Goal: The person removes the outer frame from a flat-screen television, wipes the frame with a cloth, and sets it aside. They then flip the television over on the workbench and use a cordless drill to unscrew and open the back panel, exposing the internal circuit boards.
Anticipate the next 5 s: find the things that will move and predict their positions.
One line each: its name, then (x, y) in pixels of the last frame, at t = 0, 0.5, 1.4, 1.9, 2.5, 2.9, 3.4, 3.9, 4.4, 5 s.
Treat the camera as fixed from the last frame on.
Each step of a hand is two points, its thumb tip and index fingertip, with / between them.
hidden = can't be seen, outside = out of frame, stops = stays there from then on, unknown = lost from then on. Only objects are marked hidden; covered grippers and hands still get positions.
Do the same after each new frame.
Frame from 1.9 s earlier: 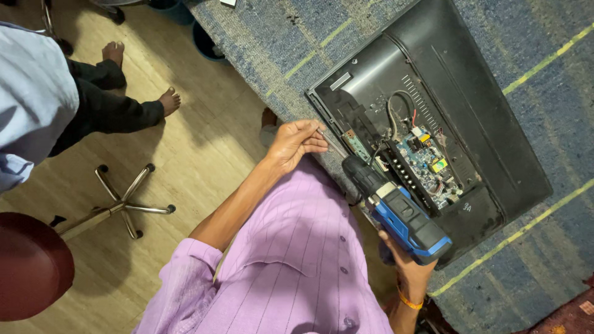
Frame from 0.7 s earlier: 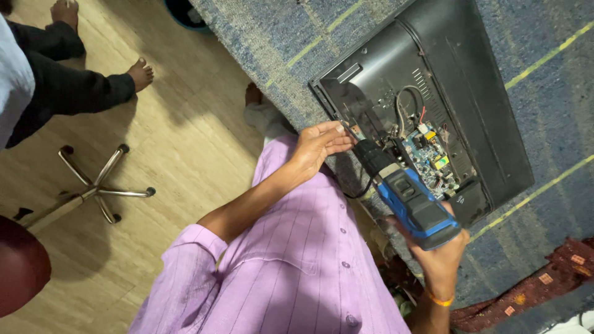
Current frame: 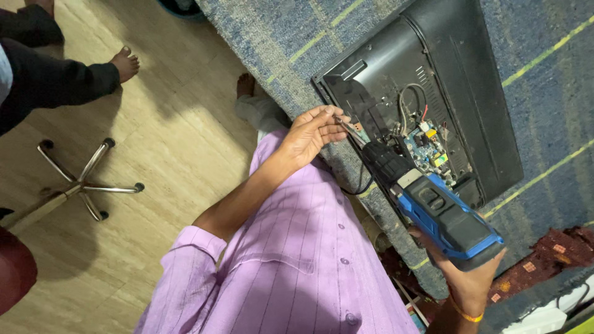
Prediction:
blue and black cordless drill: (434, 209) (423, 211) (396, 217) (391, 227) (391, 220) (392, 211) (405, 194) (412, 179) (414, 177) (415, 174)
small screw: (336, 117) (333, 112) (333, 94) (330, 114) hidden hidden hidden hidden hidden hidden
left hand: (327, 108)/(340, 112) (326, 110)/(338, 113) (330, 83)/(334, 95) (330, 102)/(328, 113) (319, 140)/(331, 139) (320, 135)/(332, 134) (311, 129)/(322, 130) (315, 125)/(325, 125) stops
right hand: (426, 241)/(443, 221) (406, 236)/(424, 218) (371, 238)/(401, 228) (364, 237)/(414, 211) (366, 234)/(400, 197) (369, 231)/(401, 192) (384, 215)/(414, 168) (400, 198)/(415, 151) (393, 200)/(418, 148) (393, 196)/(419, 147)

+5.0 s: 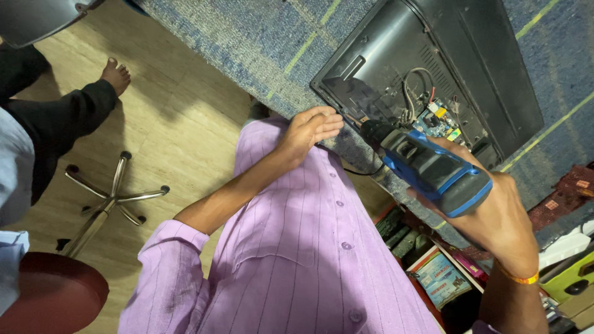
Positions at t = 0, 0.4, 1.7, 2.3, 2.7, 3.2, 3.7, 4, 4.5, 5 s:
blue and black cordless drill: (432, 169) (430, 168) (474, 192) (414, 194) (407, 195) (410, 194) (415, 201) (411, 197) (408, 198) (404, 198)
small screw: hidden hidden hidden hidden hidden hidden (296, 80) (302, 83) (302, 86) (303, 94)
left hand: (323, 114)/(334, 112) (323, 114)/(333, 112) (320, 111)/(330, 109) outside (276, 1)/outside (256, 16)/(257, 19) (283, 57)/(291, 73) (291, 71)/(297, 78) (290, 77)/(301, 80) (297, 83)/(303, 88)
right hand: (413, 193)/(433, 140) (414, 196)/(432, 138) (445, 221)/(489, 154) (393, 222)/(418, 178) (387, 222)/(412, 181) (390, 220)/(417, 182) (385, 220)/(422, 177) (384, 218)/(422, 175) (381, 220)/(422, 178) (379, 218)/(417, 179)

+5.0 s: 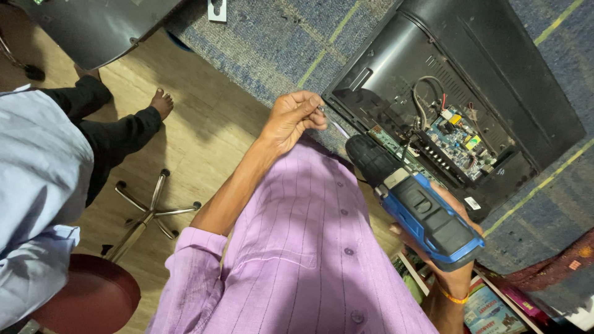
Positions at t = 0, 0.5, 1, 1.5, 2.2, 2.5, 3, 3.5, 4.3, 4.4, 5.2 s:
blue and black cordless drill: (420, 206) (425, 182) (419, 166) (412, 123) (411, 105) (414, 105) (411, 104) stops
left hand: (313, 99)/(319, 103) (313, 113)/(316, 100) (328, 120)/(328, 97) (328, 116)/(331, 95) (330, 111)/(334, 93) (331, 111)/(336, 92) stops
right hand: (395, 227)/(432, 185) (403, 210)/(433, 168) (397, 194)/(424, 146) (411, 166)/(413, 90) (402, 149)/(412, 76) (404, 152)/(415, 77) (401, 146)/(408, 80) (409, 149)/(412, 66) (405, 147)/(410, 69) (405, 145)/(411, 71) (403, 147)/(408, 74)

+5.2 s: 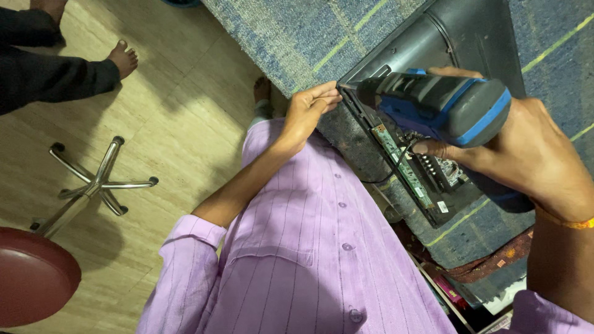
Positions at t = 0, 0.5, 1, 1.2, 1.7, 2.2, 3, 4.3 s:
blue and black cordless drill: (436, 107) (435, 105) (430, 107) (431, 107) (446, 181) (449, 247) (416, 286) (442, 292)
small screw: hidden hidden hidden hidden hidden hidden (369, 184) (425, 221)
left hand: (330, 97)/(334, 84) (327, 95)/(334, 83) (325, 94)/(332, 82) (328, 92)/(333, 79) outside (327, 80)/(330, 79) (370, 175)/(364, 183) (396, 216)/(401, 211)
right hand: (419, 152)/(437, 80) (421, 153)/(436, 74) (419, 155)/(434, 73) (419, 153)/(438, 72) (419, 210)/(458, 154) (419, 258)/(462, 233) (398, 299)/(432, 274) (422, 300)/(450, 283)

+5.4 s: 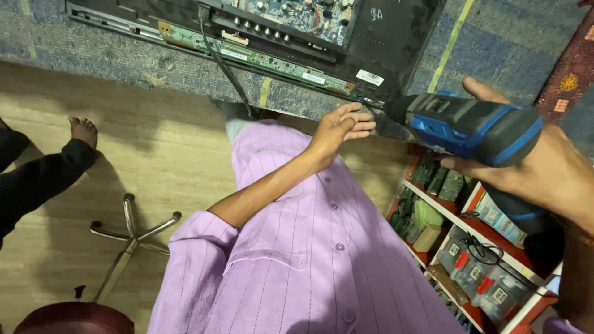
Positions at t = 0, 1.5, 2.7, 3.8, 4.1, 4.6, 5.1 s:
blue and black cordless drill: (464, 127) (469, 120) (470, 117) (424, 168) (459, 179) (474, 195) (463, 188)
small screw: hidden hidden hidden hidden (332, 73) (364, 113) (351, 124)
left hand: (353, 120)/(360, 106) (350, 120)/(355, 104) (157, 38)/(163, 32) (205, 22)/(220, 21) (320, 67)/(330, 71) (355, 107)/(360, 111) (345, 120)/(355, 122)
right hand: (449, 169)/(465, 98) (451, 163)/(476, 73) (461, 156)/(482, 87) (387, 195)/(411, 153) (435, 208)/(479, 153) (455, 217)/(489, 174) (448, 215)/(473, 169)

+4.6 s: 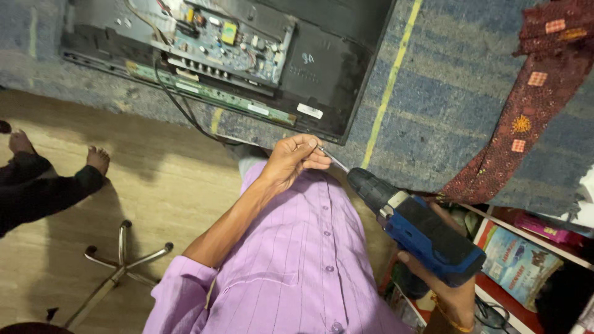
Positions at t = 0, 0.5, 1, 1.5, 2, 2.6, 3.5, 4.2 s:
blue and black cordless drill: (420, 230) (413, 224) (413, 207) (384, 199) (347, 176) (324, 159) (305, 119) (306, 121)
small screw: (320, 148) (311, 158) (310, 146) (287, 141) hidden hidden hidden hidden
left hand: (311, 142)/(317, 146) (305, 154)/(315, 156) (252, 127)/(252, 122) (237, 120)/(226, 100) (248, 129)/(252, 107) (254, 129)/(256, 105) stops
right hand: (403, 254)/(433, 209) (399, 252)/(422, 205) (398, 233)/(420, 185) (367, 228)/(387, 176) (332, 206)/(356, 153) (313, 195)/(331, 134) (302, 164)/(294, 90) (310, 167)/(299, 92)

